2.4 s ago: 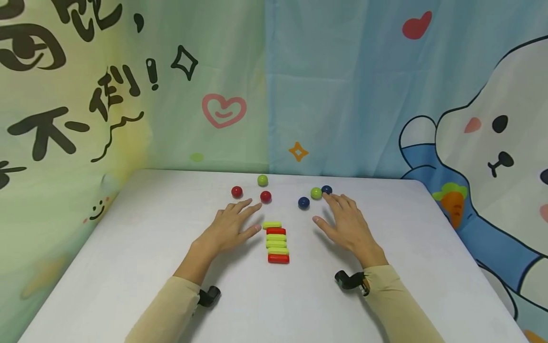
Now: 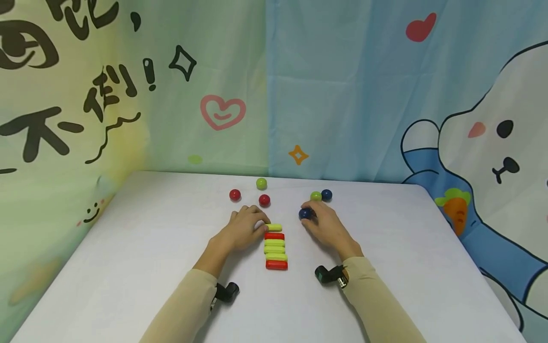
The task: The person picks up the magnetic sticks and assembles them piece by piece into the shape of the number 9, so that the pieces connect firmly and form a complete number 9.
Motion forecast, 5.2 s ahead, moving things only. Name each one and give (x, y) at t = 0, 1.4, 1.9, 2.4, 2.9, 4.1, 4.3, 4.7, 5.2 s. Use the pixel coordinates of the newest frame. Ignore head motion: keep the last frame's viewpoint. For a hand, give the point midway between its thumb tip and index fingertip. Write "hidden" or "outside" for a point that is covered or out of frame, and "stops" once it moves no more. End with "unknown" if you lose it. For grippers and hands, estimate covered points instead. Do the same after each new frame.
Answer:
yellow-green magnetic stick: (273, 228) (280, 220) (281, 218) (281, 217) (282, 215) stops
left hand: (275, 225) (282, 217) (284, 216) (284, 215) (280, 212) (275, 201) (275, 201) (273, 203) (274, 208)
right hand: (308, 212) (302, 219) (300, 218) (297, 216) (299, 217) stops

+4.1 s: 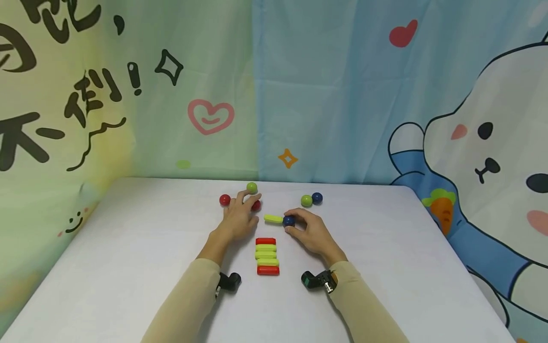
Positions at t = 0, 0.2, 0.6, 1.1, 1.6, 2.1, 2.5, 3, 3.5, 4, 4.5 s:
red magnetic ball: (256, 205) (256, 206) (254, 207) (254, 212) (258, 216) stops
left hand: (266, 205) (265, 205) (264, 206) (265, 211) (268, 214) (270, 216) (269, 216) (267, 219) (271, 232) (272, 236) (272, 239)

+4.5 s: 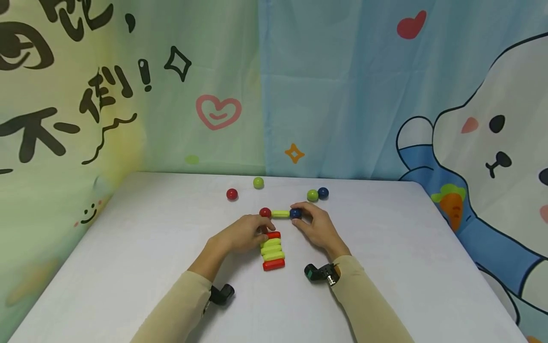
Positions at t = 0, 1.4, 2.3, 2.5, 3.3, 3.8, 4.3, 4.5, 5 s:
red magnetic stick: (272, 235) (263, 230) stops
left hand: (278, 233) (270, 228) (267, 226) (269, 226) (273, 225) (270, 222) (253, 200) (249, 196) (242, 194)
right hand: (298, 213) (298, 213) (298, 213) (298, 213) (298, 211) (298, 210) (294, 211) (289, 210) (275, 211)

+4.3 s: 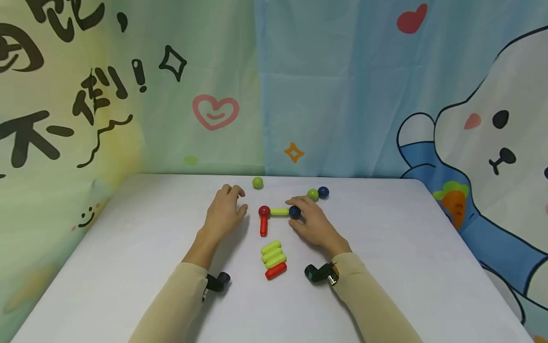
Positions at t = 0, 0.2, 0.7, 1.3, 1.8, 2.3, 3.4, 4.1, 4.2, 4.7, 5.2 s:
red magnetic ball: (231, 195) (231, 195) (232, 195) (232, 196) (230, 197) (239, 214) (257, 231) (258, 230) stops
left hand: (252, 201) (248, 197) (241, 194) (240, 194) (240, 195) (249, 213) (265, 229) (268, 230) stops
right hand: (294, 211) (289, 210) (274, 211) (269, 216) (269, 221) (268, 217) (270, 216) (279, 207) (283, 206) (299, 204) (301, 205)

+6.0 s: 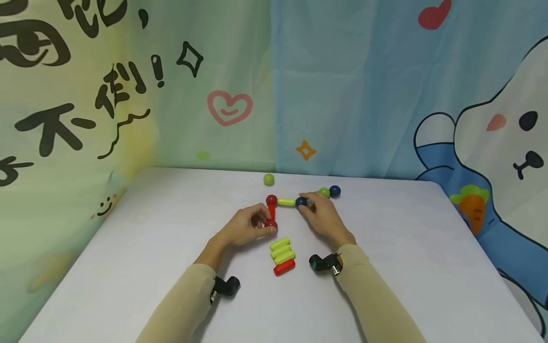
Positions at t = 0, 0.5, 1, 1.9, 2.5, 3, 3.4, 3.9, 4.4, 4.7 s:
yellow-green magnetic stick: (280, 243) (280, 243) (280, 243) (282, 243) (284, 243) (292, 232) (286, 229) (287, 228) stops
left hand: (279, 224) (279, 224) (278, 223) (278, 222) (277, 222) (278, 222) (277, 223) (280, 224) (290, 227) (292, 226)
right hand: (306, 200) (303, 205) (290, 226) (291, 241) (292, 241) (299, 232) (295, 230) (296, 228) (299, 224) (299, 224)

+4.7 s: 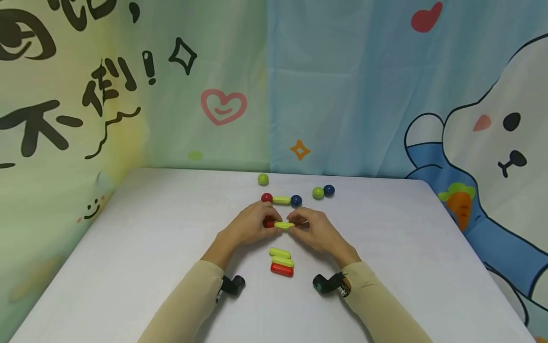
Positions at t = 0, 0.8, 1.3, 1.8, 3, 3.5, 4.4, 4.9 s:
yellow-green magnetic stick: (280, 252) (280, 252) (282, 253) (295, 252) (314, 230) (311, 219) (302, 212) (300, 211)
left hand: (287, 226) (287, 225) (288, 225) (291, 216) (292, 197) stops
right hand: (295, 224) (289, 243) (291, 250) (299, 250) (317, 231) (316, 220) (309, 211) (306, 212)

